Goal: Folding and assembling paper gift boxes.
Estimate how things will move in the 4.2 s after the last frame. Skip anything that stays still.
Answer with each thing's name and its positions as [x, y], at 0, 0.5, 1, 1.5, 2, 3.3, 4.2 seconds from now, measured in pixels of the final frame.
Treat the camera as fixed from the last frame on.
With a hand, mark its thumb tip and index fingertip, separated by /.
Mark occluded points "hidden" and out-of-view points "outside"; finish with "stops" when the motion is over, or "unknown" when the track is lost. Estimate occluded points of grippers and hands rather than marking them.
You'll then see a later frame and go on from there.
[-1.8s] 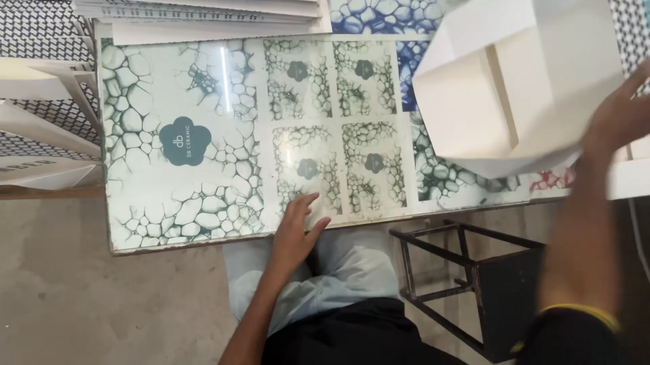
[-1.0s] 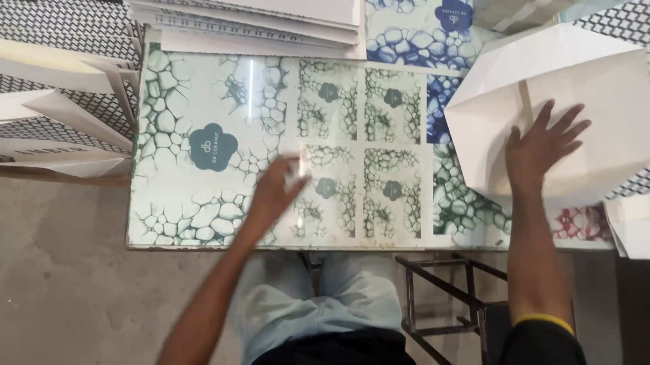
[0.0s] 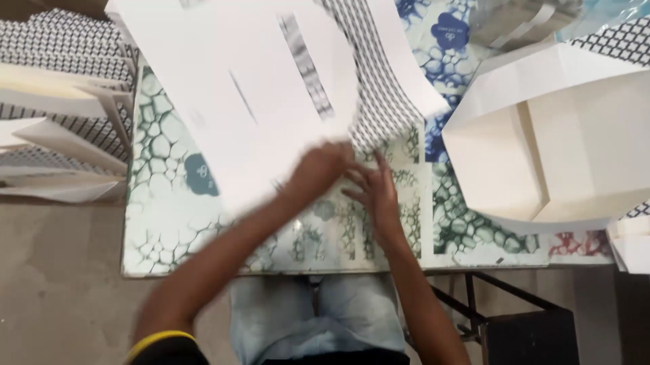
flat AMBER printed paper bag: [279, 86] [327, 238] [316, 246] [325, 254] [327, 263] [325, 268] [365, 124]
left hand: [340, 163]/[339, 156] [271, 167]/[263, 129] [258, 167]/[268, 136] [259, 178]/[273, 149] [270, 189]/[277, 179] [285, 183]/[297, 163] unknown
right hand: [379, 170]/[368, 159] [419, 208]/[419, 196] [416, 185]/[430, 157] [372, 163]/[362, 139] [376, 167]/[376, 162] [380, 156]/[381, 156] [591, 177]/outside

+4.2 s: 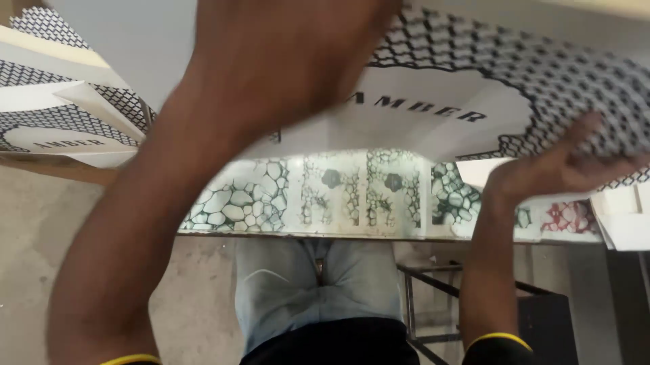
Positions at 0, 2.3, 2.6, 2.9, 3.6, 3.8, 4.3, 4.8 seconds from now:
flat AMBER printed paper bag: [376, 86] [342, 114] [318, 105] [338, 112] [382, 156] [403, 165] [391, 129] [408, 114]
right hand: [580, 125]/[644, 139] [473, 40]/[473, 69] [437, 85]/[444, 97] [335, 219]/[360, 154] [419, 186]/[410, 147] [395, 209]/[413, 199] [451, 230]/[468, 170] [409, 246]/[438, 198]

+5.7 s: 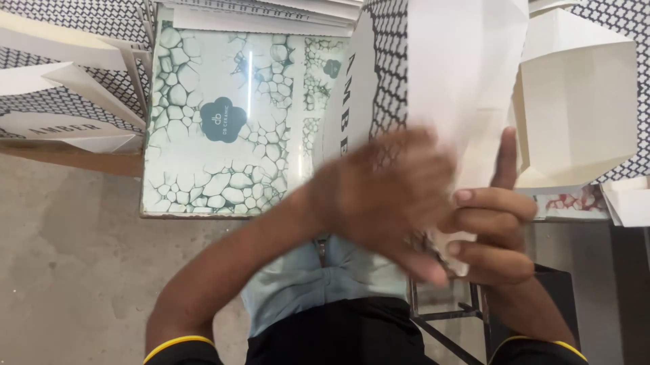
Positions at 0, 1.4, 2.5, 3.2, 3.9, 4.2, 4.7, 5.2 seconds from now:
flat AMBER printed paper bag: [421, 117] [287, 64] [409, 91] [302, 110] [314, 190] [310, 211] [316, 211] [329, 192]
left hand: [434, 282]/[432, 198] [439, 64]/[448, 44] [357, 197]/[314, 166] [242, 241]/[214, 213] [124, 51]/[149, 89] [203, 80]/[201, 106] [205, 97]/[201, 126] [216, 89]/[208, 104]
right hand: [415, 251]/[466, 244] [417, 110]/[464, 36] [442, 189]/[463, 156] [310, 196]/[333, 145] outside/[415, 26] [359, 66]/[387, 82] [391, 114]/[409, 123] [399, 97]/[405, 98]

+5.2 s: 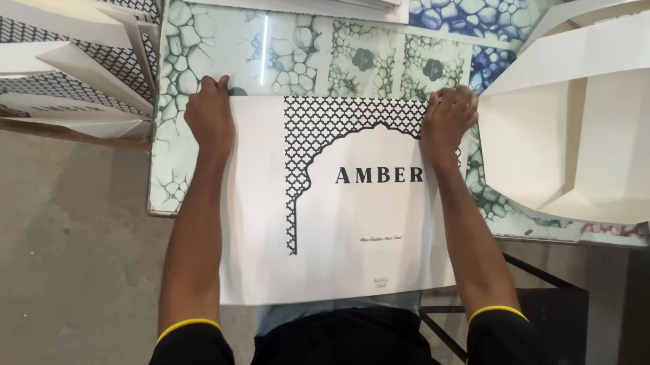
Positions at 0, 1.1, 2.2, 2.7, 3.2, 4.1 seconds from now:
flat AMBER printed paper bag: [343, 198] [341, 201] [365, 261] [361, 214] [343, 195] [346, 196]
left hand: [226, 78]/[217, 93] [284, 108]/[259, 68] [250, 124]/[224, 159] [290, 108]/[261, 84] [290, 117]/[251, 74] [292, 161]/[237, 126]
right hand: [431, 96]/[438, 96] [430, 117]/[457, 92] [594, 179]/[536, 190] [532, 65]/[495, 89] [446, 99]/[454, 102] [292, 108]/[302, 93]

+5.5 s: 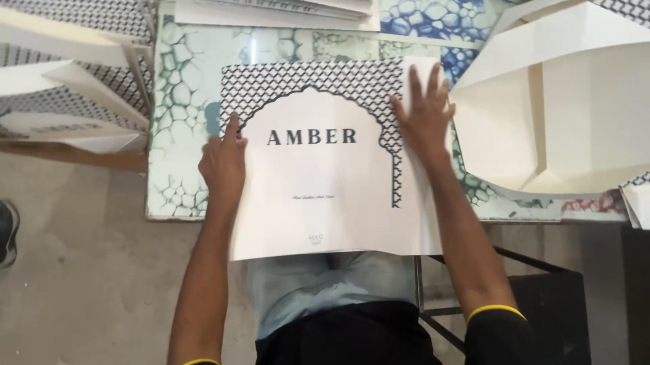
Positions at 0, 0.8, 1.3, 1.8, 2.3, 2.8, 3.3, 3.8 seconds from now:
flat AMBER printed paper bag: [333, 157] [323, 159] [335, 167] [339, 205] [342, 217] [344, 224] [337, 223] [310, 193]
left hand: [245, 141]/[232, 114] [222, 139]/[208, 121] [220, 146]/[216, 122] [228, 148]/[219, 123] [233, 132]/[217, 110] [395, 153]/[364, 148] [378, 144]/[355, 148] [380, 66]/[360, 77]
right hand: [390, 98]/[415, 65] [412, 84]/[420, 85] [462, 62]/[432, 65] [508, 88]/[474, 133] [470, 112]/[450, 142] [479, 114]/[469, 98] [443, 102]/[449, 91] [430, 75]/[431, 55]

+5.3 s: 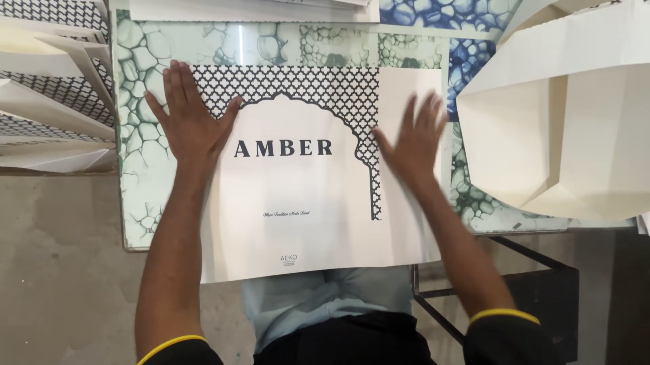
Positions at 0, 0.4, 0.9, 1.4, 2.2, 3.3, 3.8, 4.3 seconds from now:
flat AMBER printed paper bag: [315, 170] [309, 160] [308, 161] [306, 167] [297, 146] [314, 152] stops
left hand: [239, 97]/[179, 64] [232, 162]/[186, 132] [196, 200]/[167, 182] [212, 182]/[171, 167] [213, 135]/[209, 127] [256, 100]/[221, 58] [259, 96]/[225, 51] [268, 261]/[266, 215]
right hand: [371, 132]/[414, 93] [372, 163]/[421, 128] [387, 165]/[440, 139] [374, 176]/[432, 143] [386, 152]/[395, 158] [363, 125]/[377, 96] [361, 86]/[374, 35] [364, 70]/[375, 35]

